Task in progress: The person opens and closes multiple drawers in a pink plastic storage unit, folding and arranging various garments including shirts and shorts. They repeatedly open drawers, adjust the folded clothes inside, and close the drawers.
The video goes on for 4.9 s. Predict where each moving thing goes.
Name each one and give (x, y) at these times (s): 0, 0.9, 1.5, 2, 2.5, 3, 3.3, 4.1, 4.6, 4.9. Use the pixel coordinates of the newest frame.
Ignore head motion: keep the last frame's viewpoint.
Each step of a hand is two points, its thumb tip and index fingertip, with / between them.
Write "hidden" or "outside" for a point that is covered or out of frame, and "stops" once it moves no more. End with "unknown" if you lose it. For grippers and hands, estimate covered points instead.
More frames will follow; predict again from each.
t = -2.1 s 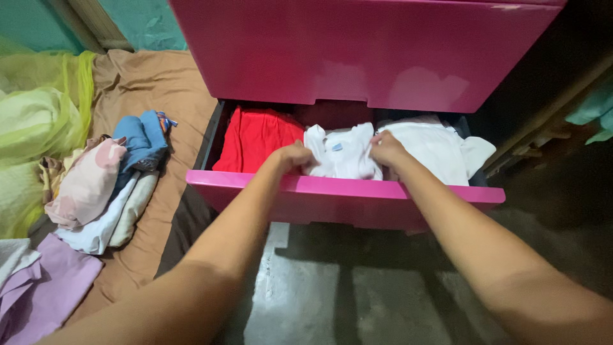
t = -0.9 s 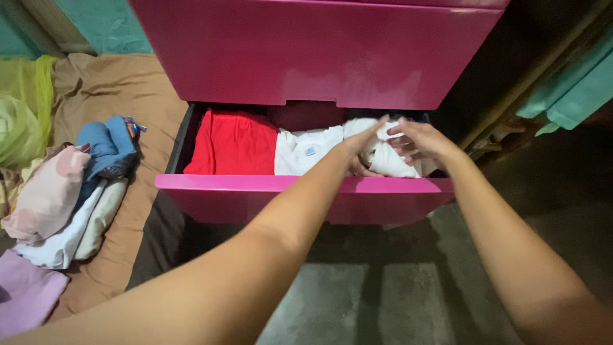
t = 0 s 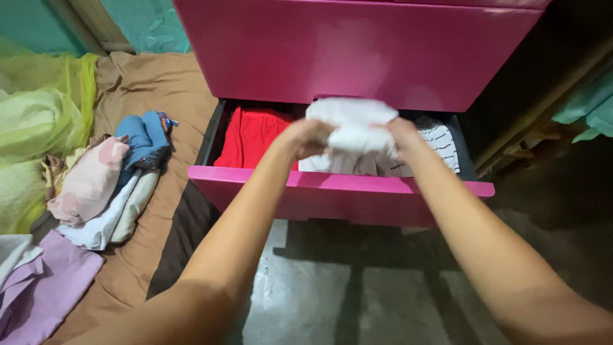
wide pink plastic drawer: (340, 199) (340, 199) (337, 197) (337, 198) (335, 195) (343, 191) (349, 180) (344, 151) (343, 123) (344, 121)
folded plain white garment: (352, 127) (336, 147) (338, 150) (334, 151) (334, 151) (334, 151) (334, 151) (334, 151) hidden hidden
left hand: (338, 126)/(342, 127) (330, 185)/(343, 150) (331, 187)/(339, 145) (279, 172)/(261, 140) (304, 199)/(265, 145) (314, 188)/(262, 137) (315, 173)/(264, 119) (318, 136)/(237, 112) (321, 103)/(242, 89) (320, 99)/(245, 94)
right hand: (372, 123)/(369, 119) (352, 177)/(346, 158) (346, 191)/(354, 182) (346, 188)/(355, 177) (381, 201)/(411, 167) (394, 182)/(441, 148) (392, 170)/(438, 136) (395, 134)/(478, 126) (394, 101)/(470, 97) (392, 100)/(466, 101)

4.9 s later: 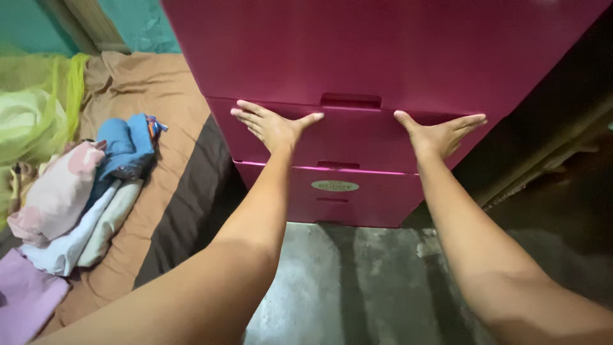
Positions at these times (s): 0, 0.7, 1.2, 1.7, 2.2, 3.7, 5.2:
wide pink plastic drawer: (345, 136) (329, 202) stops
wide pink plastic drawer: (359, 48) (359, 48) outside outside (355, 13) (350, 102) (363, 139)
left hand: (319, 112)/(236, 104) outside/(378, 26) outside/(352, 23) outside/(345, 29) (327, 31)/(342, 83) (316, 131)/(333, 169) (351, 174)/(339, 190)
right hand: (399, 114)/(485, 118) outside/(384, 26) outside/(373, 33) outside/(369, 35) (396, 42)/(354, 78) (402, 134)/(362, 161) (373, 17)/outside

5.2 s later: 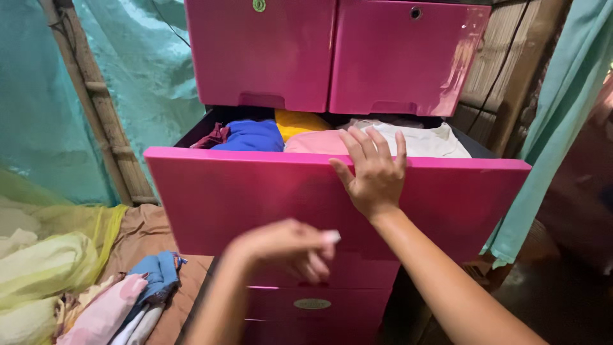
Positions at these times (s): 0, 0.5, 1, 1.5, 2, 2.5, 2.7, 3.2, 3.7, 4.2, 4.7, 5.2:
wide pink plastic drawer: (333, 206) (336, 208) (338, 209) (344, 206) (342, 217) (342, 217) (342, 217) (342, 217) (342, 217) (342, 217) (342, 217) (343, 205)
folded pink ribbed garment: (316, 144) (316, 144) (316, 144) (330, 141) (334, 121) (327, 142) (330, 134) (345, 88) (328, 147) (332, 151) (330, 139) (330, 139)
loosely folded off-white garment: (421, 143) (421, 143) (421, 143) (421, 143) (421, 143) (421, 143) (421, 143) (421, 143) (402, 154) (396, 153) (424, 140) (424, 140)
left hand: (331, 231)/(326, 255) (295, 127)/(300, 122) (286, 151)/(285, 132) (328, 122)/(299, 133) (338, 100)/(323, 116) (326, 129)/(316, 138) (328, 113)/(325, 125) (325, 56)/(322, 69) (310, 138)/(298, 129) (334, 164)/(331, 151) (321, 139)/(308, 140) (269, 131)/(241, 133)
right hand: (331, 159)/(346, 132) (333, 157)/(350, 146) (330, 158)/(331, 161) (339, 148)/(357, 150) (352, 140)/(355, 135) (360, 119)/(362, 133) (362, 109)/(368, 126) (356, 74)/(346, 79) (370, 125)/(382, 124) (391, 154)/(403, 125) (395, 139)/(399, 136) (334, 176)/(341, 152)

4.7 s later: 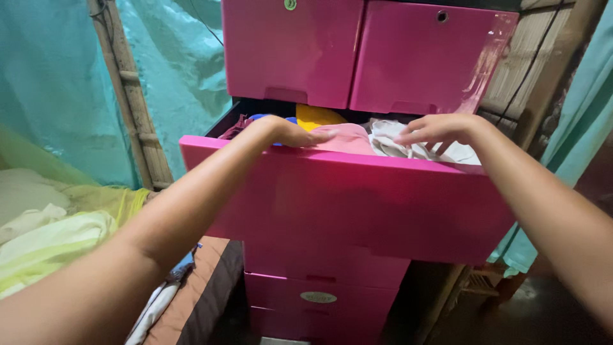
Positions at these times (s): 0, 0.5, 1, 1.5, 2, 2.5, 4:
wide pink plastic drawer: (345, 205) (349, 195) (353, 197) (354, 194) (345, 199) (352, 203) (352, 203)
folded yellow garment: (317, 117) (317, 117) (317, 117) (317, 117) (350, 90) (393, 63) (384, 79)
left hand: (330, 136)/(317, 138) (279, 128)/(252, 130) (282, 126)/(269, 124) (306, 121)/(304, 129) (317, 96)/(310, 101) (290, 46)/(309, 47) (332, 74)/(335, 68)
right hand: (401, 139)/(406, 138) (341, 170)/(348, 148) (335, 174)/(350, 154) (337, 173)/(356, 157) (332, 173)/(347, 137) (393, 95)/(399, 94) (409, 89)/(397, 80)

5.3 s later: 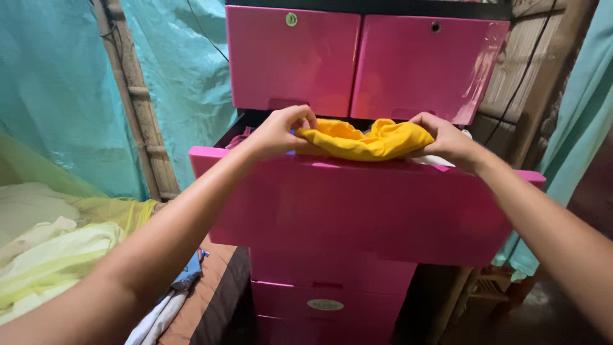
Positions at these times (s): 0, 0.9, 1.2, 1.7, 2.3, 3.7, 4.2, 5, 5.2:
folded yellow garment: (364, 140) (354, 139) (339, 142) (351, 110) (341, 111) (347, 120) (349, 130) stops
loosely folded off-white garment: (433, 160) (433, 160) (433, 160) (433, 160) (433, 160) (433, 160) (433, 160) (416, 154) (424, 155)
left hand: (309, 148)/(306, 130) (305, 128)/(296, 125) (312, 126)/(301, 115) (356, 86)/(362, 108) (334, 123)/(332, 139) (343, 144)/(315, 132) (350, 148)/(347, 140) (377, 171)/(382, 159) (324, 161)/(311, 150)
right hand: (415, 155)/(408, 133) (385, 114)/(404, 91) (368, 165)/(358, 133) (386, 124)/(377, 96) (380, 144)/(347, 126) (361, 144)/(356, 126) (407, 126)/(412, 123) (414, 141)/(421, 142) (401, 141)/(406, 163)

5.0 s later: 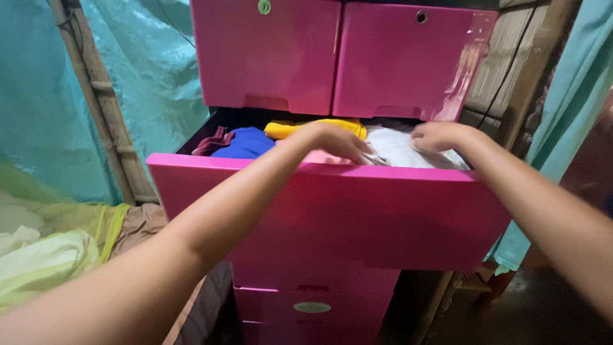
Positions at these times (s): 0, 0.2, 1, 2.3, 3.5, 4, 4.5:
wide pink plastic drawer: (331, 217) (331, 217) (331, 217) (336, 211) (341, 208) stops
folded pink ribbed garment: (324, 158) (324, 158) (338, 145) (307, 145) (319, 148) (326, 145) (317, 150)
left hand: (366, 167)/(372, 154) (311, 156)/(297, 145) (311, 133)/(313, 129) (243, 130)/(226, 144) (287, 151)/(282, 147) (283, 147)/(290, 141) (283, 155)/(281, 157)
right hand: (404, 135)/(412, 136) (391, 135)/(396, 159) (368, 151)/(368, 144) (316, 180)/(340, 172) (350, 158)/(370, 151) (362, 141)/(363, 124) (348, 152)/(364, 158)

